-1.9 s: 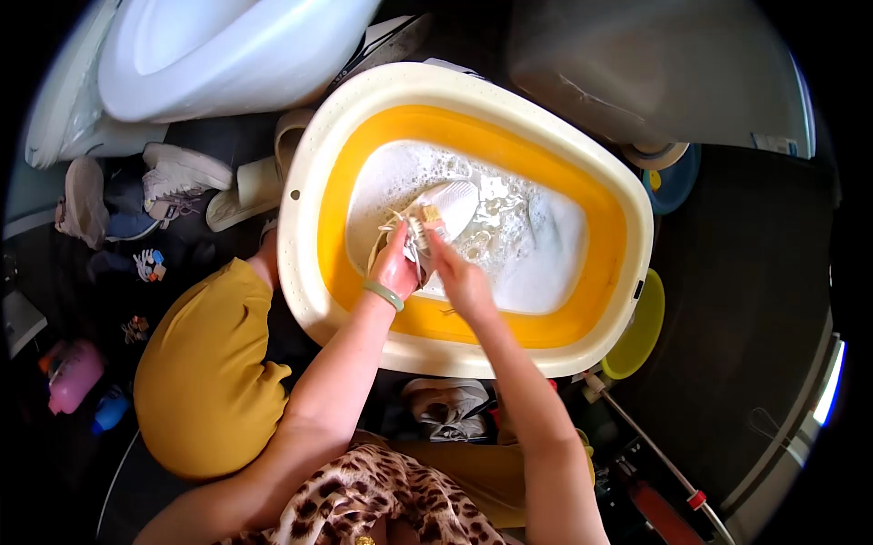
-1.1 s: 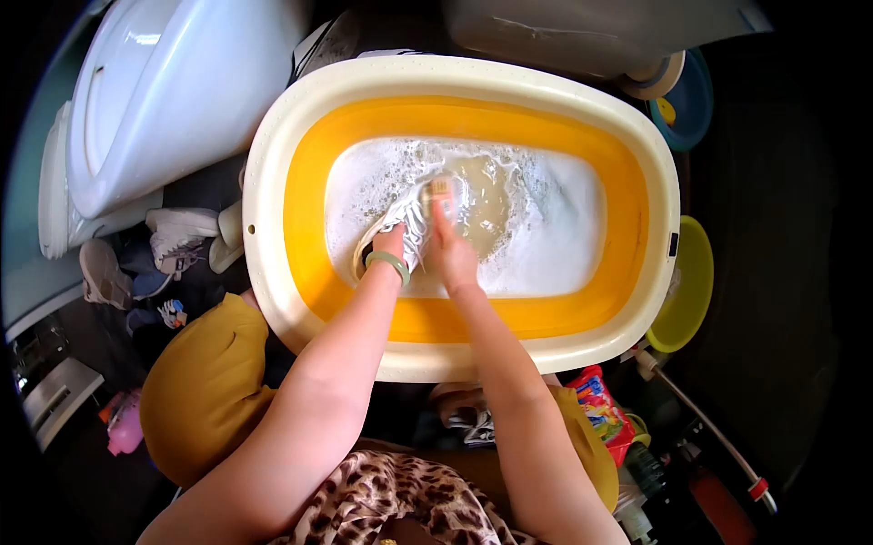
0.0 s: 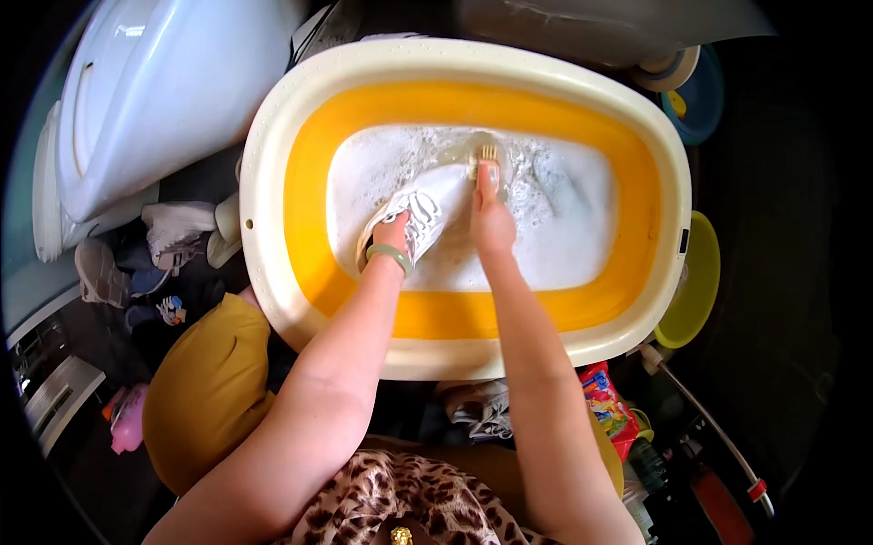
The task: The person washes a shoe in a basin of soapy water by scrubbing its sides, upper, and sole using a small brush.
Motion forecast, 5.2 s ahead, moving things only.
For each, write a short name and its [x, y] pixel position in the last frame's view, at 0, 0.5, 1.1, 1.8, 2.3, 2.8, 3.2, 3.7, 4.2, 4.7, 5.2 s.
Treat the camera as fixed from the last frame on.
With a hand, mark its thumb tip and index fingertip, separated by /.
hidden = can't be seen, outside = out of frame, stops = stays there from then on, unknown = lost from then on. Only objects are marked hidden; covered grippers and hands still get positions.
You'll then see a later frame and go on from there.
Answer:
small pink scrub brush: [487, 165] [517, 181] [450, 180] [463, 178] [438, 193] [448, 202] [461, 188] [527, 173] [512, 176] [452, 191] [436, 212]
right hand: [459, 181]/[460, 153] [490, 188]/[499, 161] [440, 198]/[434, 171] [455, 191]/[452, 164] [438, 200]/[435, 171] [444, 211]/[435, 185] [453, 203]/[447, 176] [504, 184]/[513, 156] [491, 192]/[495, 162] [440, 207]/[438, 175] [436, 224]/[423, 197]

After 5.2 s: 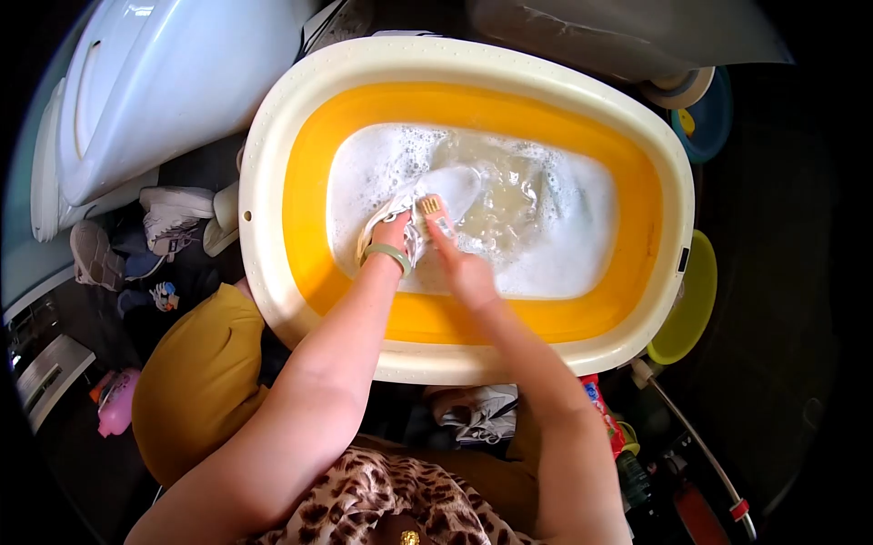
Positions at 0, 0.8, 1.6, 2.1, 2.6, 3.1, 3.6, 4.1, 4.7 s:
white sneaker: [416, 208] [417, 210] [421, 212] [429, 204] [455, 196] [457, 194] [454, 196] [430, 213] [436, 229]
small pink scrub brush: [435, 215] [440, 213] [469, 196] [512, 183] [438, 171] [442, 173] [453, 180] [568, 238] [495, 193]
left hand: [396, 187]/[393, 182] [396, 187]/[393, 183] [405, 188]/[404, 183] [426, 198]/[429, 184] [407, 154]/[423, 157] [406, 152]/[424, 156] [411, 163]/[423, 167] [392, 148]/[392, 154] [403, 162]/[405, 167]
right hand: [435, 227]/[424, 199] [440, 222]/[429, 193] [467, 212]/[457, 180] [491, 204]/[497, 171] [424, 194]/[427, 165] [430, 191]/[435, 158] [443, 199]/[442, 171] [560, 251]/[567, 206] [492, 205]/[501, 179]

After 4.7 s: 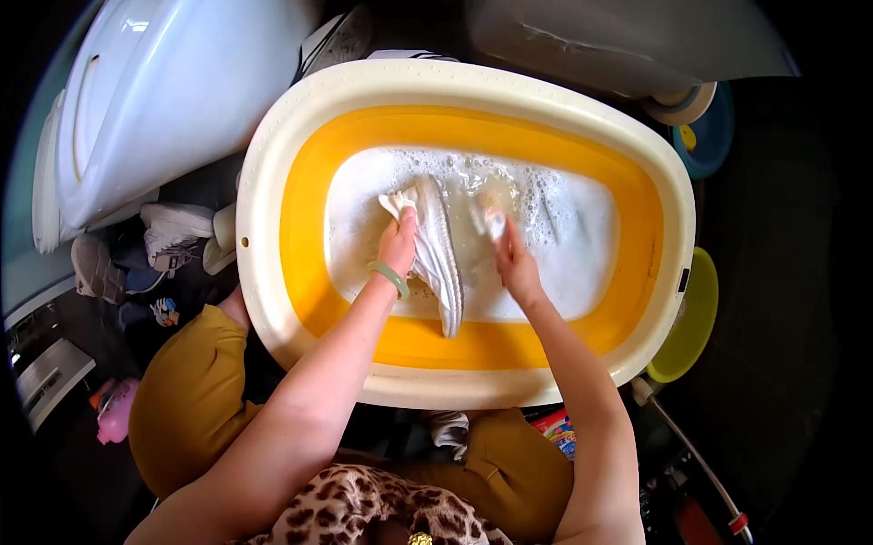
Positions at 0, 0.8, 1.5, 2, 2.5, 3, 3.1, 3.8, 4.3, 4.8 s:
white sneaker: [432, 252] [449, 253] [458, 256] [458, 258] [459, 258] [456, 260] [459, 262] [406, 243] [403, 234] [404, 229]
small pink scrub brush: [492, 215] [463, 252] [455, 192] [458, 201] [468, 239] [473, 260] [458, 205] [503, 231] [430, 224] [438, 222]
left hand: [399, 185]/[402, 189] [416, 185]/[419, 189] [421, 189]/[423, 198] [420, 191]/[422, 199] [420, 192]/[422, 196] [421, 188]/[426, 198] [417, 188]/[421, 195] [389, 198]/[386, 197] [394, 180]/[395, 184] [387, 178]/[395, 184]
right hand: [489, 227]/[499, 201] [458, 264]/[449, 235] [448, 216]/[440, 192] [451, 225]/[443, 199] [464, 264]/[453, 231] [471, 284]/[461, 253] [459, 232]/[447, 204] [496, 257]/[495, 227] [442, 249]/[430, 221] [450, 248]/[436, 220]

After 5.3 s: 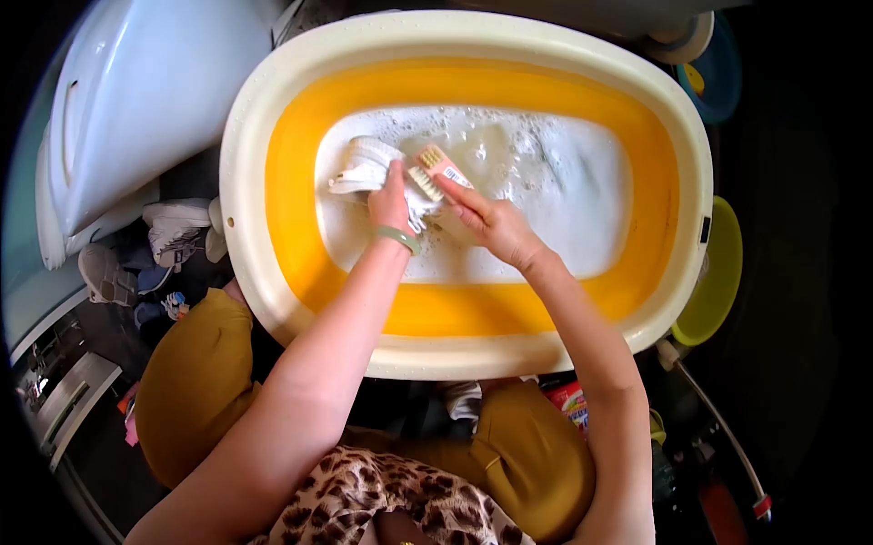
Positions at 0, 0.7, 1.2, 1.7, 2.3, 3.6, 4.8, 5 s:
white sneaker: [404, 188] [407, 203] [402, 198] [404, 199] [407, 197] [406, 196] [457, 214] [463, 218]
small pink scrub brush: [441, 170] [522, 197] [435, 178] [462, 184] [509, 213] [470, 180] [481, 141] [493, 143]
left hand: [382, 139]/[391, 142] [360, 156]/[375, 157] [362, 151]/[379, 154] [362, 148]/[379, 151] [360, 151]/[377, 157] [360, 158]/[378, 163] [455, 154]/[458, 151] [461, 157]/[463, 152]
right hand: [450, 195]/[435, 167] [531, 204]/[523, 175] [450, 196]/[437, 163] [471, 204]/[460, 175] [511, 227]/[502, 201] [473, 209]/[457, 177] [476, 162]/[466, 138] [483, 160]/[476, 136]

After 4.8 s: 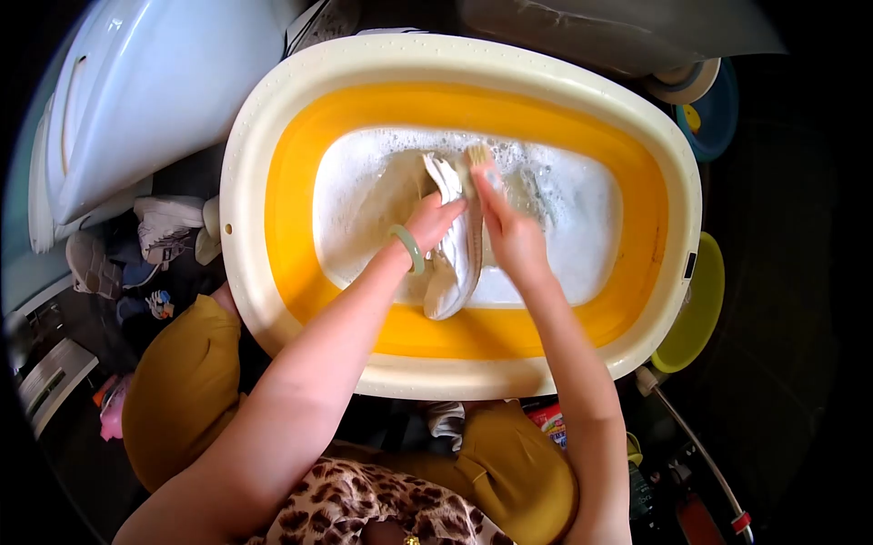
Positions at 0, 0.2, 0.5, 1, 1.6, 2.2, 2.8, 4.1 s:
white sneaker: [452, 238] [457, 243] [456, 242] [449, 232] [400, 226] [419, 232] [423, 233] [401, 256]
small pink scrub brush: [483, 169] [494, 171] [496, 163] [514, 192] [493, 227] [502, 239] [490, 194] [495, 251]
left hand: [455, 179]/[457, 176] [460, 182]/[462, 177] [459, 180]/[461, 177] [456, 166]/[450, 165] [460, 226]/[456, 206] [463, 185]/[463, 174] [459, 186]/[458, 175] [460, 244]/[466, 224]
right hand: [475, 189]/[468, 164] [482, 188]/[478, 163] [486, 185]/[483, 159] [498, 211]/[498, 179] [491, 227]/[491, 199] [502, 240]/[503, 213] [492, 208]/[487, 184] [501, 251]/[493, 229]

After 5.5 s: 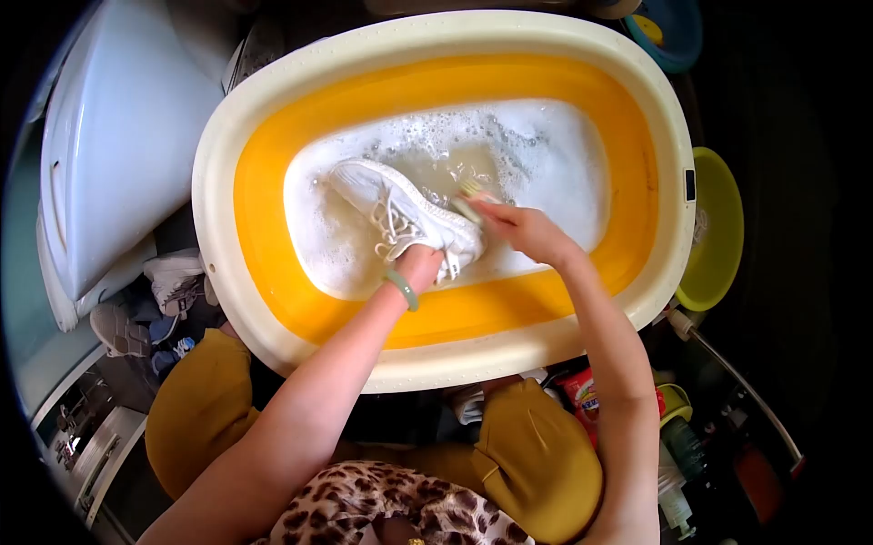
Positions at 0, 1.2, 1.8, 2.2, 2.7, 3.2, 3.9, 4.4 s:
white sneaker: [406, 218] [388, 212] [373, 213] [373, 207] [366, 199] [365, 201] [372, 202] [374, 200]
small pink scrub brush: [477, 203] [434, 214] [459, 243] [470, 164] [415, 250] [385, 237] [384, 199] [392, 207]
left hand: [424, 231]/[429, 221] [377, 211]/[387, 197] [350, 205]/[365, 190] [347, 213]/[351, 197] [338, 189]/[351, 189] [341, 186]/[358, 182] [350, 179]/[365, 175] [350, 179]/[366, 177]
right hand: [481, 199]/[467, 181] [440, 225]/[418, 198] [469, 242]/[444, 219] [467, 187]/[459, 152] [436, 253]/[408, 231] [400, 247]/[370, 226] [404, 219]/[373, 200] [413, 233]/[385, 214]

